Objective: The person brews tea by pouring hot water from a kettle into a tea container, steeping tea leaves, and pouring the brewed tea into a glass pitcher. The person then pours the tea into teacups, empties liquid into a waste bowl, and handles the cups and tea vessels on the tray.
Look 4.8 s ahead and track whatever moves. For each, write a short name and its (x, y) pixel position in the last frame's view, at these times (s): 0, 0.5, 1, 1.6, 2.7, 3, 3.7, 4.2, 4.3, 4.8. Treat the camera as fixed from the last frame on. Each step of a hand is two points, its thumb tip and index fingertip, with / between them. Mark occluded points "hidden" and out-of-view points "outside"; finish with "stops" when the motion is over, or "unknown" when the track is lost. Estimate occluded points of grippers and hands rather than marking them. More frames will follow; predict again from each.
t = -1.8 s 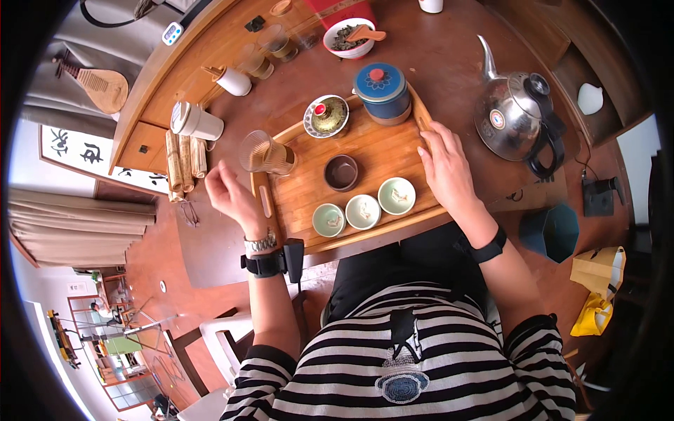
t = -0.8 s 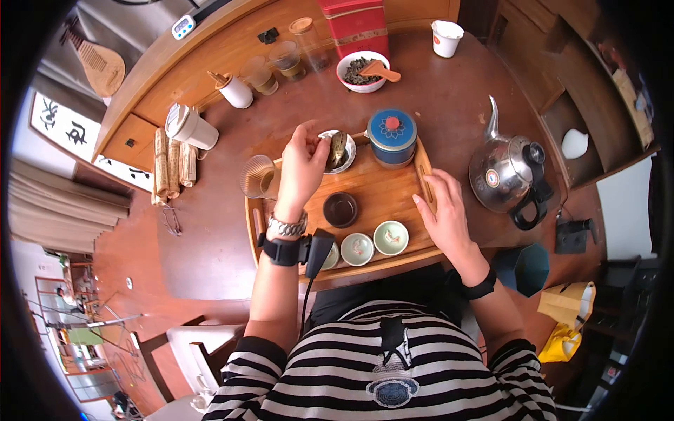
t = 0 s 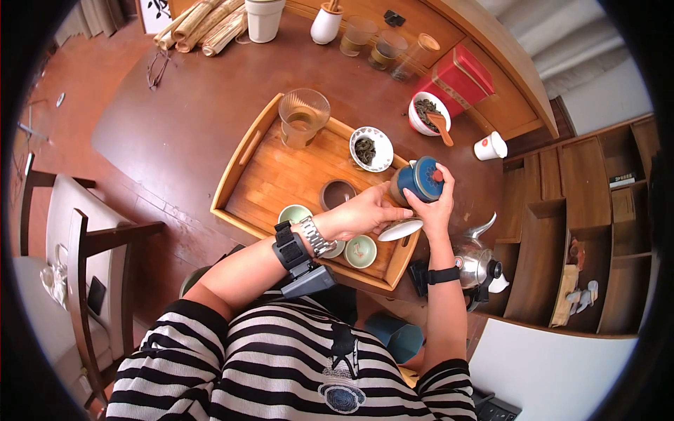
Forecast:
green-gold gaiwan lid with red knob: (400, 229) (405, 234) (402, 232) (407, 221) (400, 201) (402, 198) (404, 192) (406, 198) stops
blue ceramic teapot: (418, 182) (419, 178) (407, 174) (408, 171) (400, 150) stops
left hand: (410, 212)/(390, 185) (412, 219)/(393, 187) (406, 212)/(407, 202) (401, 197)/(416, 202) (387, 173)/(409, 182) unknown
right hand: (406, 190)/(436, 165) (408, 186)/(434, 150) (391, 175)/(403, 139) (387, 165)/(395, 137) (373, 146)/(379, 118) (371, 144)/(377, 117) (378, 143)/(383, 117) (377, 146)/(384, 118) stops

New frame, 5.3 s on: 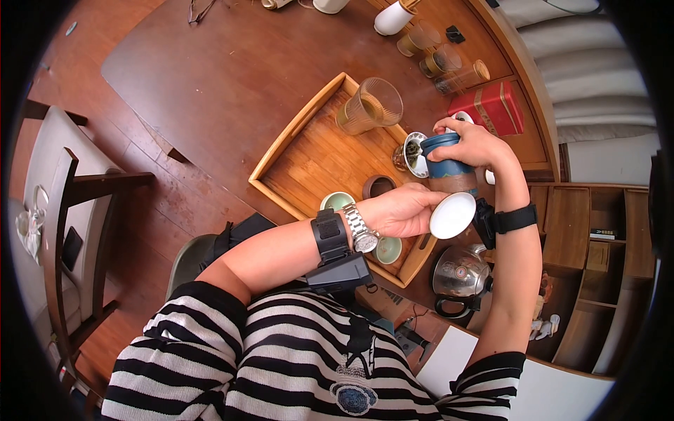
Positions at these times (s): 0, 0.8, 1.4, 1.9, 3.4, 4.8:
green-gold gaiwan lid with red knob: (453, 216) (453, 217) (454, 198) hidden hidden hidden
left hand: (450, 190)/(462, 202) (448, 192)/(462, 203) (448, 176)/(461, 184) unknown

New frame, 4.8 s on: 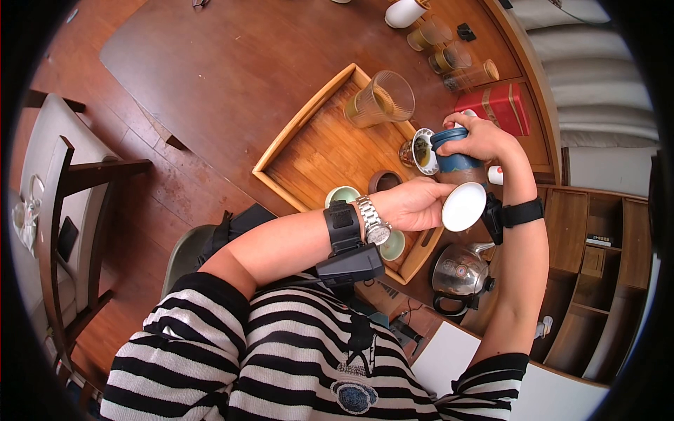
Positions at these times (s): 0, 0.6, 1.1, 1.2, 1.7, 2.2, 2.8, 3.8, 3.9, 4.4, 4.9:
green-gold gaiwan lid with red knob: hidden (464, 204) (462, 205) (462, 206) (460, 207) (449, 223) (428, 221) (433, 159) (432, 158) (429, 158) (428, 152)
blue ceramic teapot: (457, 156) (457, 155) (457, 155) (458, 155) (456, 160) (457, 174) (461, 188) (463, 198) stops
right hand: (442, 155)/(446, 125) (442, 154)/(446, 124) (443, 153)/(447, 124) (443, 154)/(447, 125) (444, 159)/(448, 132) (451, 174)/(462, 144) (455, 189)/(481, 175) (461, 219)/(498, 203) (460, 225)/(492, 214) (428, 239)/(450, 232) (432, 242)/(450, 232)

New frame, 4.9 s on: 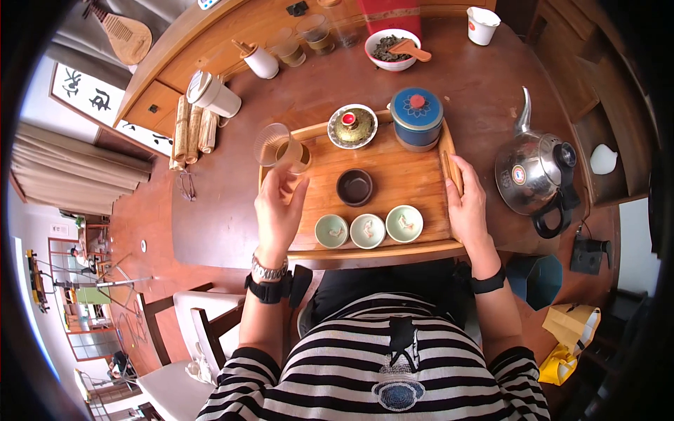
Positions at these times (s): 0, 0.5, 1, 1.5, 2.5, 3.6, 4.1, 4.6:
left hand: (305, 182)/(291, 168) (279, 211)/(256, 197) (281, 209)/(253, 197) (282, 209)/(253, 197) (364, 191)/(353, 186) (343, 185)/(329, 189) stops
right hand: (451, 180)/(455, 154) (452, 180)/(451, 157) (452, 177)/(451, 160) (453, 177)/(451, 160) (348, 125)/(348, 111) (349, 124)/(342, 113) (346, 121)/(342, 111) (352, 125)/(347, 115)

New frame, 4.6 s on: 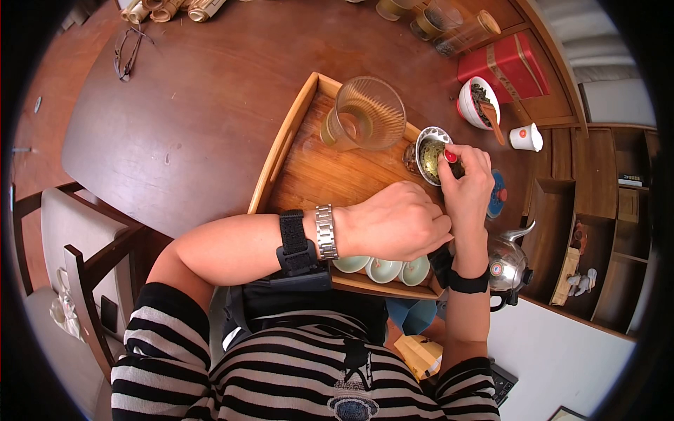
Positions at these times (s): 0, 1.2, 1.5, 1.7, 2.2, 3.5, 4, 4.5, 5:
green-gold gaiwan lid with red knob: (437, 158) (438, 159) (440, 158) (456, 159) (470, 150) (430, 132) (420, 131) (404, 134) (434, 125)
patterned gaiwan bowl: (430, 156) (432, 154) (434, 153) (449, 153) (458, 146) (415, 131) (403, 132) (395, 138) (417, 121)
left hand: (443, 242)/(424, 232) (440, 238)/(428, 227) (427, 207)/(411, 198) (424, 201)/(406, 177) (441, 190)/(415, 128) (441, 183)/(431, 160) (445, 184)/(440, 173) (449, 184)/(449, 175) (449, 180)/(427, 137)
right hand: (445, 161)/(450, 149) (414, 167)/(449, 153) (419, 168)/(453, 153) (433, 167)/(466, 153) (447, 169)/(483, 136) (424, 160)/(427, 104) (428, 157)/(418, 102) (423, 148)/(406, 102) (431, 144)/(436, 96)

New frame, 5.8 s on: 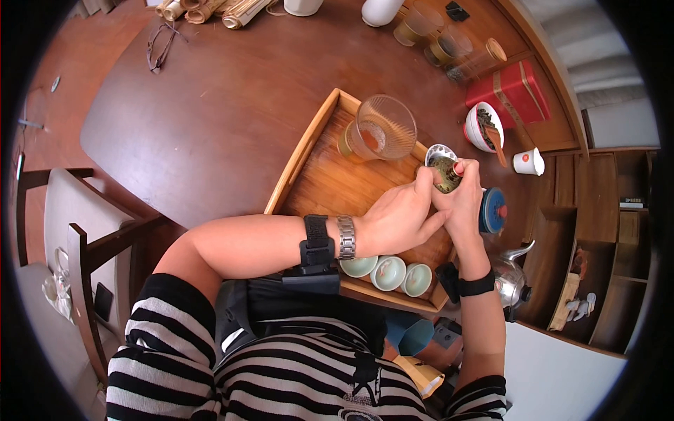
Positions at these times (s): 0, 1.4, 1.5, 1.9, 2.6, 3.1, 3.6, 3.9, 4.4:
ribbed glass pitcher: (378, 129) (372, 128) (374, 127) (373, 131) (387, 195) (387, 204) stops
left hand: (444, 215)/(433, 179) (390, 175)/(378, 116) (399, 173)/(384, 118) (389, 168)/(385, 125) (386, 223)/(409, 183) (388, 231)/(409, 190) (389, 231)/(410, 188) (387, 227)/(412, 187) (380, 220)/(420, 184)
right hand: (426, 180)/(459, 170) (458, 267)/(467, 268) (455, 267)/(465, 268) (455, 269)/(464, 271) (463, 263)/(474, 262) (450, 179)/(453, 168) (452, 182)/(461, 171) (489, 251)/(498, 245) (457, 267)/(467, 265)

